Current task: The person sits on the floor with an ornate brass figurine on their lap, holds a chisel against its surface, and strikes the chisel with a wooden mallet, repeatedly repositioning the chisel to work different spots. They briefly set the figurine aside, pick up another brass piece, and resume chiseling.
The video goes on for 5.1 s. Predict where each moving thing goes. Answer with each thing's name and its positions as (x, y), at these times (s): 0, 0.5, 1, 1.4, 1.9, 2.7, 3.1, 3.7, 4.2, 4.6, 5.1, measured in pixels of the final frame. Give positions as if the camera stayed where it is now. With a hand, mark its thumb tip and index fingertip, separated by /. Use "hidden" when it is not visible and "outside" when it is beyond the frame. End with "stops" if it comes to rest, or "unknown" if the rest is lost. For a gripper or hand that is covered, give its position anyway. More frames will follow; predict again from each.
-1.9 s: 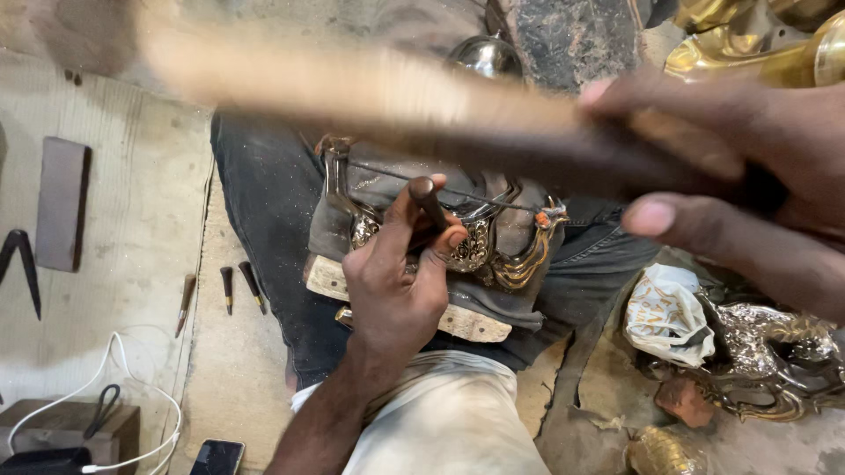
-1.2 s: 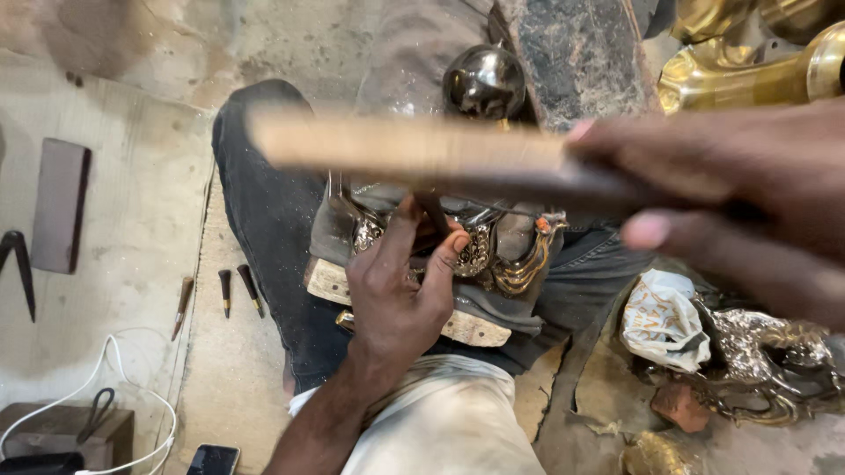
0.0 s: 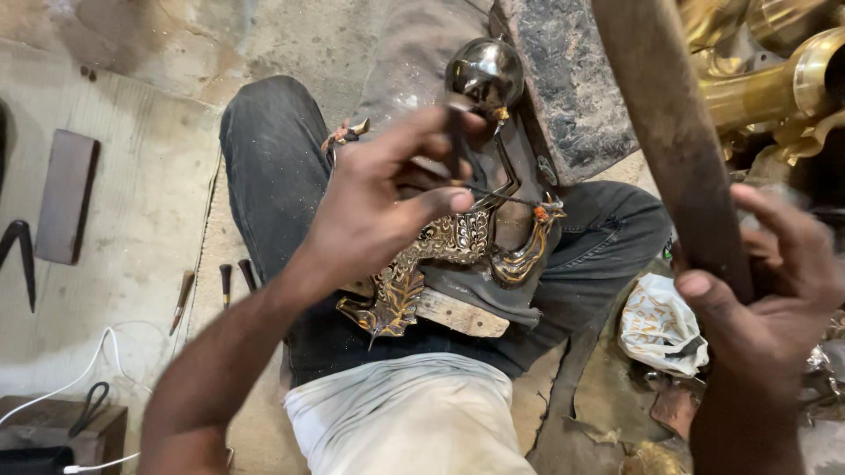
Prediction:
dark metal chisel: (457, 142) (508, 161) (510, 155) (509, 160) (511, 164) (551, 173) (551, 170) (551, 171) (550, 175) stops
flat wooden mallet stick: (673, 132) (624, 119) (594, 105) (583, 121) (580, 131) (627, 126) (764, 109) (606, 131) (597, 141) (712, 132) (658, 152)
left hand: (467, 200)/(473, 124) (498, 202)/(524, 123) (491, 199)/(510, 124) (490, 201)/(513, 130) (490, 207)/(520, 140) (533, 225)/(571, 139) (530, 220)/(560, 136) (527, 215)/(554, 138) (529, 214)/(558, 138) (533, 219)/(566, 140) (535, 222)/(572, 138)
right hand: (685, 273)/(739, 212) (663, 228)/(711, 149) (664, 216)/(688, 132) (655, 231)/(651, 158) (663, 246)/(688, 167) (667, 234)/(700, 168) (713, 205)/(751, 133) (663, 236)/(673, 163) (655, 249)/(669, 176) (724, 235)/(761, 156) (681, 263)/(707, 197)

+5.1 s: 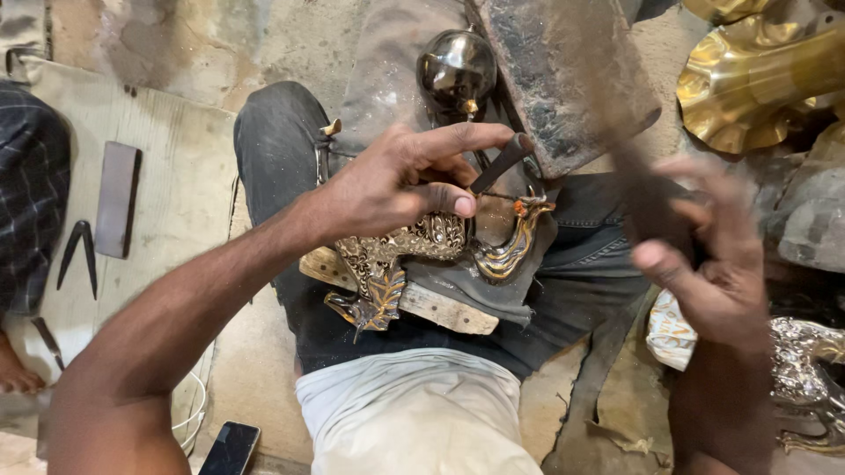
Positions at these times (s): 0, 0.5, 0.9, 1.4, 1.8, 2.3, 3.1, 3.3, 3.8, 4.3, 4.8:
dark metal chisel: (496, 169) (492, 172) (496, 168) (497, 165) (498, 162) (494, 165) (491, 233) (495, 229) (502, 225) stops
flat wooden mallet stick: (621, 139) (565, 138) (698, 113) (720, 112) (570, 126) (570, 135) (761, 219) (774, 188) (761, 190) (696, 211) (629, 220)
left hand: (478, 216)/(512, 128) (476, 216)/(511, 134) (473, 215)/(507, 135) (478, 211)/(514, 131) (479, 204)/(510, 125) (472, 205)/(504, 133) (450, 241)/(495, 209) (457, 242)/(497, 209) (456, 231)/(504, 208) stops
right hand: (648, 259)/(677, 186) (619, 264)/(640, 189) (680, 252)/(732, 169) (708, 238)/(760, 151) (632, 245)/(671, 164) (621, 264)/(648, 186) (644, 281)/(683, 265) (660, 251)/(693, 242) (667, 218)/(716, 198) (659, 204)/(693, 207) (672, 211)/(676, 202)

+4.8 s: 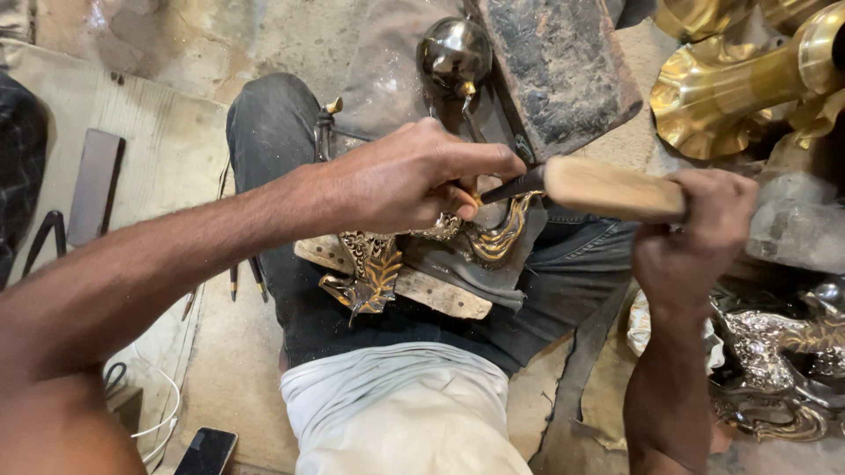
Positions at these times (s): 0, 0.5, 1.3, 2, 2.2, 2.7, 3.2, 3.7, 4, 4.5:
dark metal chisel: (510, 189) (509, 192) (502, 200) (554, 224) (559, 234) (567, 236) (565, 232) (568, 230) stops
flat wooden mallet stick: (621, 193) (620, 197) (615, 212) (637, 257) (639, 251) (638, 291) (600, 275) (662, 278) (641, 287) (586, 258)
left hand: (464, 196)/(513, 167) (462, 201)/(522, 174) (464, 203)/(524, 187) (506, 232)/(562, 207) (520, 240)/(563, 216) (529, 242)/(574, 216) (528, 240)/(578, 214) (527, 234)/(586, 214) (532, 237)/(580, 211) (533, 233)/(574, 211)
right hand: (660, 184)/(665, 172) (656, 192)/(660, 181) (645, 227)/(656, 197) (564, 283)/(587, 281) (569, 305)/(594, 292) (566, 342)/(561, 320) (562, 340)/(556, 318) (593, 348)/(588, 316) (571, 346)/(570, 317) (551, 334)/(553, 312)

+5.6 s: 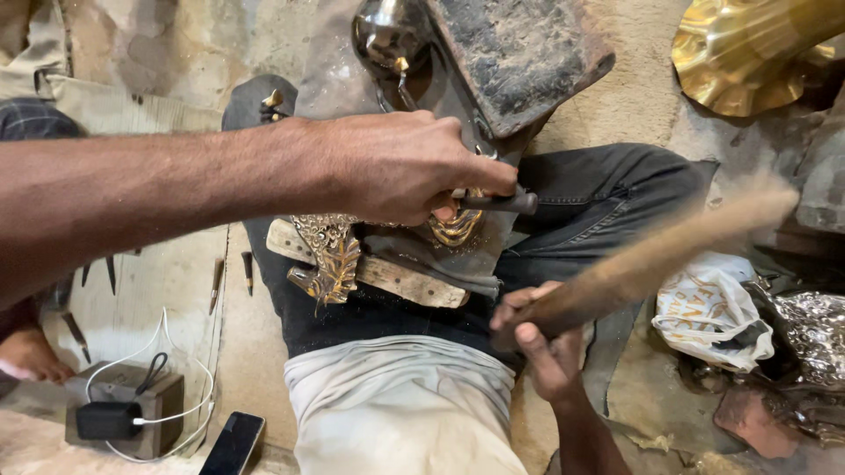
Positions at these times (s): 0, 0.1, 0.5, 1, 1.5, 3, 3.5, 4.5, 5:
dark metal chisel: (494, 203) (495, 202) (496, 201) (491, 207) (488, 202) (480, 192) (481, 189) (472, 183) (471, 185)
flat wooden mallet stick: (647, 264) (560, 236) (566, 236) (709, 257) (699, 261) (701, 261) (703, 240) (665, 237) (698, 256)
left hand: (453, 208)/(510, 187) (459, 213)/(519, 183) (456, 211)/(513, 186) (446, 204)/(500, 192) (452, 204)/(496, 194) (441, 194)/(479, 180) (440, 183)/(458, 174) (437, 185)/(463, 166) (430, 177)/(454, 169)
right hand: (536, 337)/(547, 306) (514, 322)/(523, 298) (518, 326)/(527, 296) (559, 282)/(574, 274) (551, 249)/(569, 252) (576, 239)/(595, 239) (571, 227)/(594, 234) (566, 233)/(581, 243) (563, 234)/(584, 232)

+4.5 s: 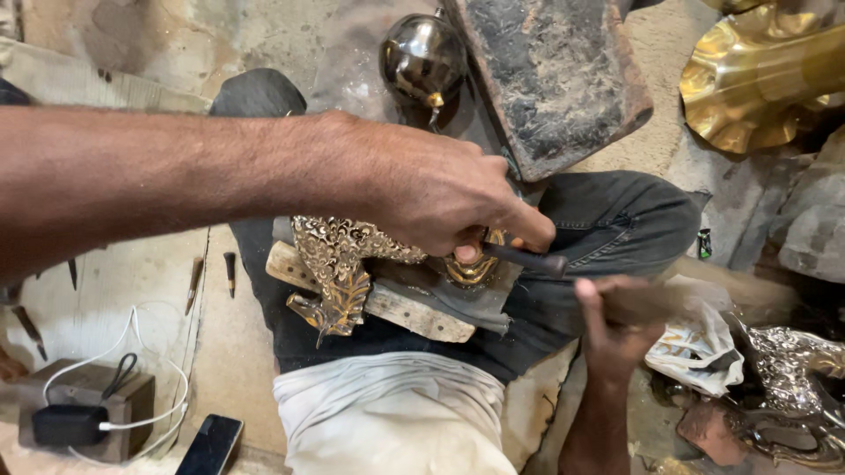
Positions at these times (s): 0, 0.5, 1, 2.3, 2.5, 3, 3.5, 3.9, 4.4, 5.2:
dark metal chisel: (522, 259) (519, 259) (518, 259) (515, 253) (512, 251) (511, 249) (510, 245) (511, 250) (506, 246) (505, 246)
flat wooden mallet stick: (687, 301) (725, 334) (677, 329) (712, 336) (668, 331) (650, 310) (617, 309) (721, 333) (722, 332) (590, 299)
left hand: (482, 256)/(511, 238) (474, 245)/(500, 238) (471, 249)/(507, 241) (466, 246)/(507, 237) (475, 255)/(521, 249) (476, 245)/(536, 247) (466, 236)/(520, 236) (454, 214)/(513, 235) (451, 209)/(502, 231) (455, 213)/(503, 230)
right hand: (585, 282)/(599, 294) (587, 289)/(607, 288) (565, 301)/(589, 297) (590, 277)/(614, 276) (580, 260)/(603, 266) (582, 258)/(604, 262) (589, 257)/(608, 260) (604, 268)/(631, 270) (603, 262)/(630, 264) (576, 249)/(596, 255)

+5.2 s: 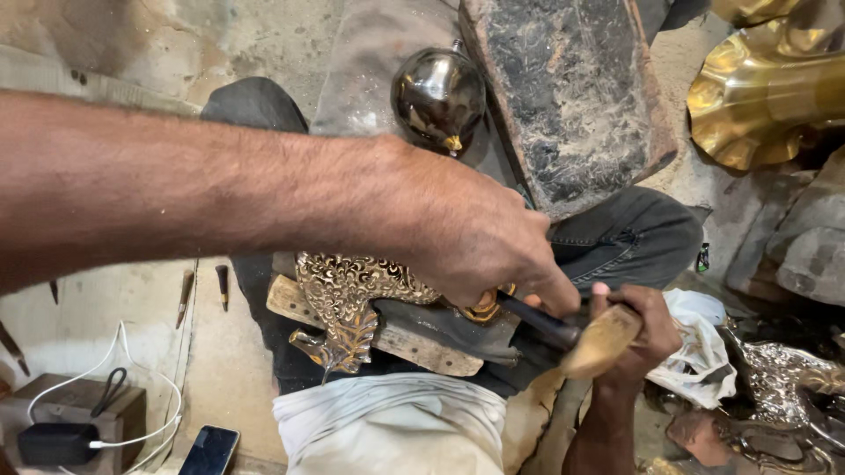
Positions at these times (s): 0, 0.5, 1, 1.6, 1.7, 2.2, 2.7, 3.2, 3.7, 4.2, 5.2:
dark metal chisel: (535, 318) (532, 317) (530, 317) (530, 325) (532, 326) (540, 273) (548, 284) (548, 283) (541, 292) (167, 219) (164, 328)
flat wooden mallet stick: (603, 340) (619, 343) (636, 339) (664, 395) (606, 316) (642, 256) (796, 325) (785, 328) (718, 258) (690, 293) (609, 313)
left hand: (481, 280)/(531, 299) (486, 277)/(539, 304) (491, 278)/(546, 311) (504, 277)/(561, 316) (512, 276)/(572, 315) (486, 275)/(546, 262) (493, 293)/(557, 269) (487, 284)/(561, 268) (497, 288)/(577, 301) (233, 294)/(188, 186) (221, 375)/(182, 309)
right hand: (590, 286)/(611, 295) (590, 282)/(606, 291) (585, 287)/(603, 294) (592, 310)/(616, 308) (577, 300)/(597, 303) (583, 350)/(638, 314) (669, 424)/(750, 378) (670, 420)/(757, 373) (619, 380)/(695, 325) (594, 402)/(664, 354) (575, 363)/(606, 335)

